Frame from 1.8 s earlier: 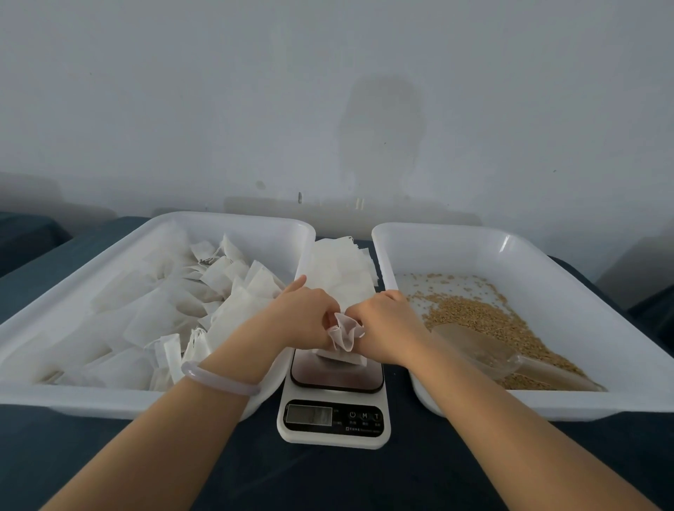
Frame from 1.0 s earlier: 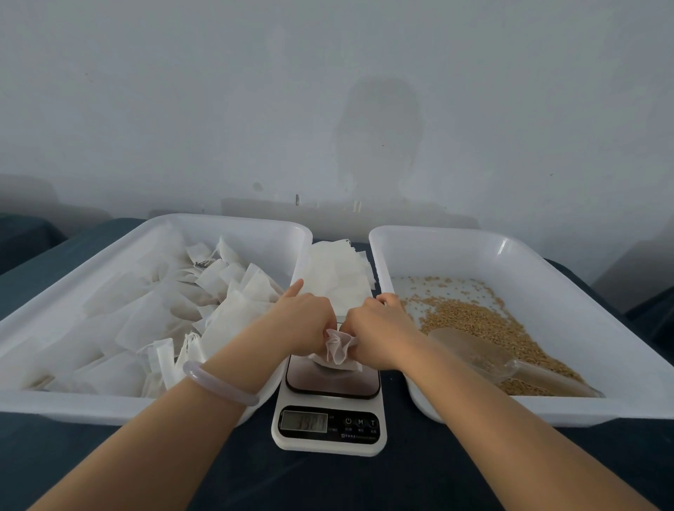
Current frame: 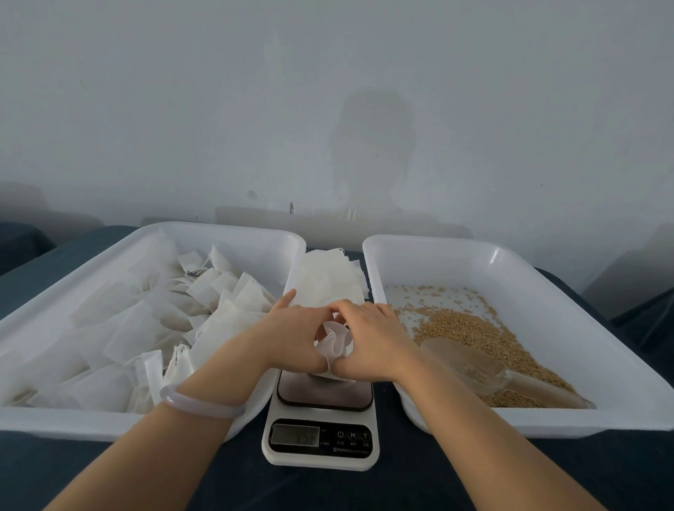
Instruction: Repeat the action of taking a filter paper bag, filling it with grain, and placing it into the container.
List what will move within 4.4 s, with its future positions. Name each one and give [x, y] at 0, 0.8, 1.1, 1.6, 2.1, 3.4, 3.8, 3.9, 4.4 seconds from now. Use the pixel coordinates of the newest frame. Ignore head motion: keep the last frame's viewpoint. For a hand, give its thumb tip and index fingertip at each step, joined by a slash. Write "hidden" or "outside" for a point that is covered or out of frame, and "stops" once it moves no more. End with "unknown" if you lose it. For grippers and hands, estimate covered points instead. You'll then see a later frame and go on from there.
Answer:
white filter paper bag: [334, 349] [334, 347] [334, 346] [334, 345] [335, 346] [335, 320] [342, 318] [348, 318] [348, 303]
left hand: [328, 355]/[341, 320] [330, 353]/[336, 324] [329, 353]/[335, 324] [330, 353]/[334, 324] [333, 353]/[332, 325] [358, 349]/[346, 307] [351, 344]/[358, 331] [349, 347]/[362, 333] [355, 338]/[342, 325]
right hand: [323, 358]/[321, 309] [323, 355]/[319, 305] [325, 353]/[320, 306] [334, 347]/[319, 301] [336, 346]/[322, 303] [343, 306]/[342, 313] [357, 292]/[361, 305] [366, 302]/[350, 294] [512, 395]/[496, 370]

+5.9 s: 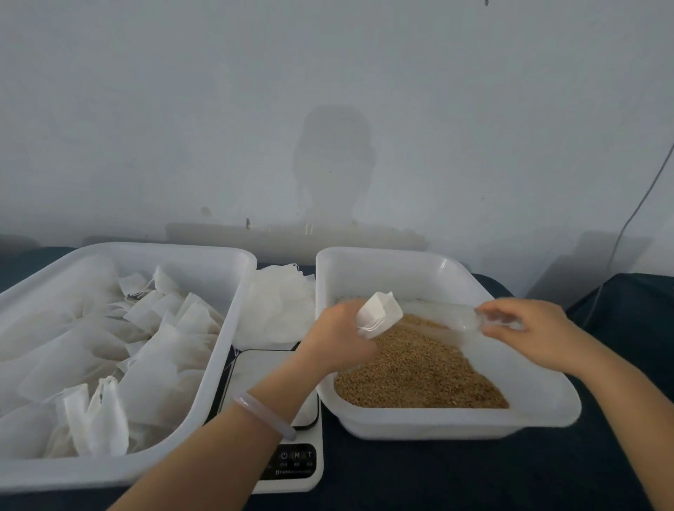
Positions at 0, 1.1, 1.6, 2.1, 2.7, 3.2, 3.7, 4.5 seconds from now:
white filter paper bag: [376, 317] [378, 334] [377, 333] [374, 333] [372, 328] [379, 344] [355, 318] [277, 324]
clear plastic scoop: [451, 319] [440, 302] [434, 299] [433, 301] [419, 360] [397, 383] stops
left hand: [369, 342]/[374, 321] [378, 352]/[370, 333] [381, 348]/[370, 331] [385, 343]/[370, 329] [370, 326]/[369, 327] [364, 340]/[369, 344] [374, 335]/[358, 299] [269, 316]/[260, 328]
right hand: [479, 330]/[470, 311] [468, 295]/[454, 271] [459, 288]/[446, 268] [461, 303]/[448, 279] [440, 367]/[433, 348] [381, 356]/[373, 316] [353, 326]/[345, 319] [292, 307]/[292, 321]

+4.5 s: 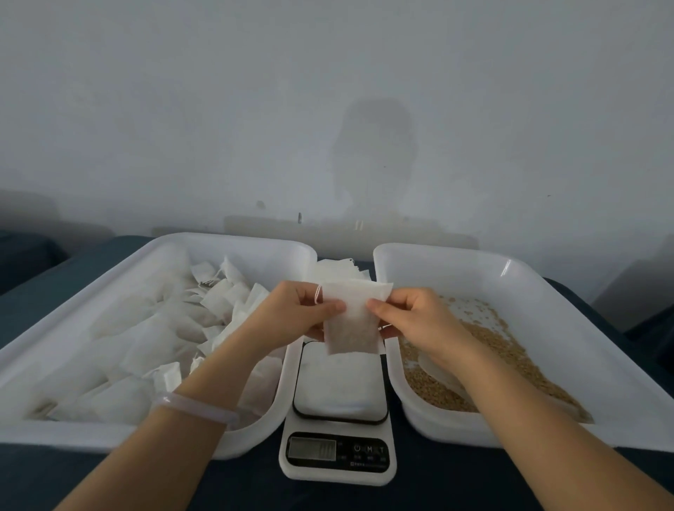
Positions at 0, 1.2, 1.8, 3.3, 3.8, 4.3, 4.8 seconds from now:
white filter paper bag: [352, 317] [345, 356] [344, 353] [343, 336] [261, 319] hidden hidden
left hand: [344, 309]/[337, 321] [344, 350]/[327, 354] [332, 349]/[336, 348] [341, 338]/[324, 340] [252, 335]/[255, 319] [288, 291]/[286, 269] [344, 314]/[346, 315]
right hand: [366, 302]/[364, 316] [344, 366]/[367, 369] [347, 365]/[346, 304] [347, 329]/[347, 318] [346, 321]/[353, 303] [358, 312]/[359, 300] [367, 318]/[359, 307]

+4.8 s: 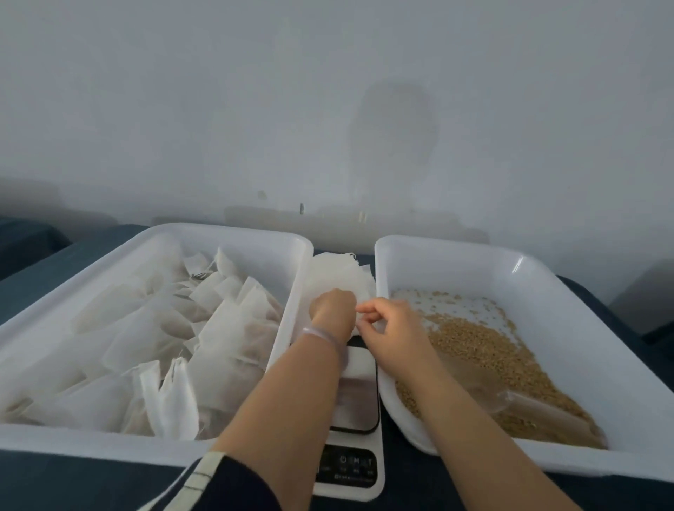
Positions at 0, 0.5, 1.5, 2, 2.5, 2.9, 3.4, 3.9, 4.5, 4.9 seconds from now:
white filter paper bag: hidden hidden [353, 287] [358, 278] [363, 279] [359, 277] [366, 282] [366, 284] [350, 313] [358, 315]
left hand: [340, 311]/[343, 312] [335, 277]/[340, 278] [352, 300]/[349, 261] [344, 264]/[344, 272] [354, 271]/[352, 283] [338, 257]/[336, 274] [350, 265]/[350, 283] [350, 262]/[349, 282] [404, 313]/[389, 324] [394, 300]/[390, 312]
right hand: [360, 318]/[352, 305] [360, 319]/[350, 307] [377, 283]/[395, 267] [390, 269]/[391, 267] [366, 291]/[379, 272] [395, 279]/[390, 277] [371, 291]/[373, 299] [386, 281]/[374, 303] [366, 304]/[349, 316] [488, 384]/[466, 341]

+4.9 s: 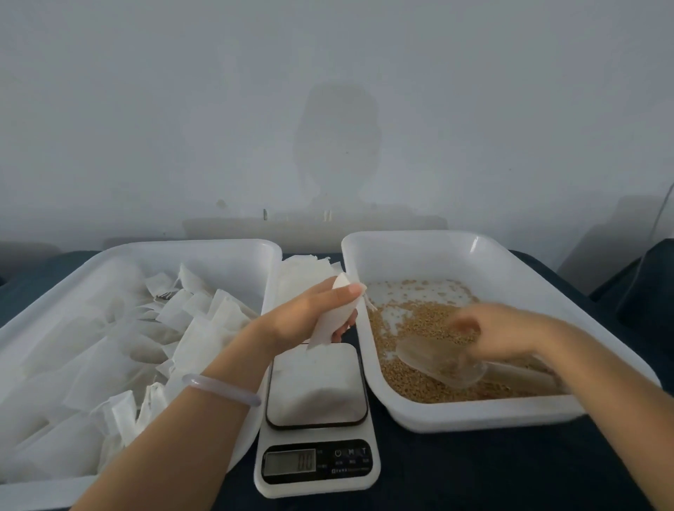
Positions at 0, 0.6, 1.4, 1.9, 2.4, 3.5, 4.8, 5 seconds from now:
white filter paper bag: [335, 311] [340, 296] [341, 299] [368, 279] [407, 286] [428, 318] [402, 303] [408, 308]
clear plastic scoop: [461, 363] [483, 302] [451, 369] [480, 349] [513, 318] [485, 280] [505, 351] [515, 318]
left hand: [368, 291]/[365, 304] [376, 299]/[360, 292] [373, 305]/[361, 296] [406, 299]/[381, 276] [445, 313]/[414, 264] [454, 336]/[419, 309] [430, 305]/[404, 300] [433, 312]/[405, 304]
right hand: [463, 358]/[438, 321] [520, 310]/[505, 294] [486, 369]/[458, 354] [503, 336]/[484, 315] [542, 318]/[527, 298] [504, 251]/[480, 234] [538, 346]/[522, 325] [556, 315]/[532, 293]

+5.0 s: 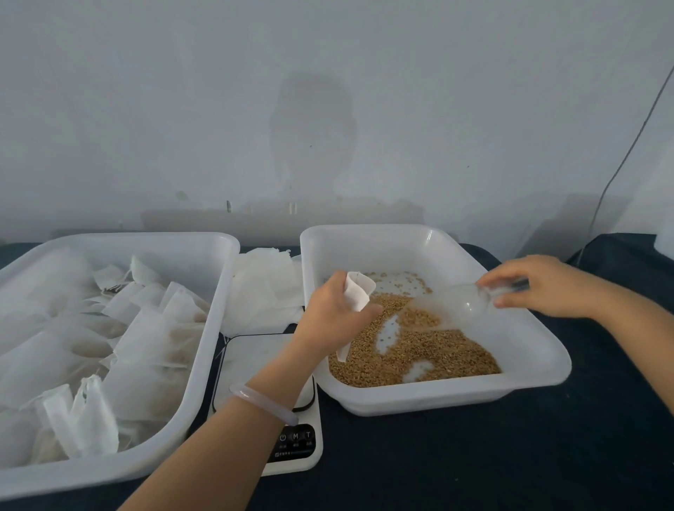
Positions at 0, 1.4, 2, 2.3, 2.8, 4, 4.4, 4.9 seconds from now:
white filter paper bag: [356, 298] [356, 305] [362, 322] [363, 296] [276, 297] [270, 344] stops
clear plastic scoop: [451, 307] [413, 335] [401, 358] stops
left hand: [379, 302]/[354, 295] [376, 289]/[370, 299] [374, 285]/[385, 281] [355, 304]/[355, 298] [277, 300]/[270, 304] [267, 348]/[256, 343] [269, 361]/[261, 337] [270, 363]/[266, 335]
right hand: [489, 303]/[470, 284] [440, 335]/[434, 316] [366, 313]/[357, 304] [368, 296]/[367, 288] [282, 290]/[287, 290] [275, 354]/[288, 345] [257, 365]/[263, 299] [253, 365]/[261, 302]

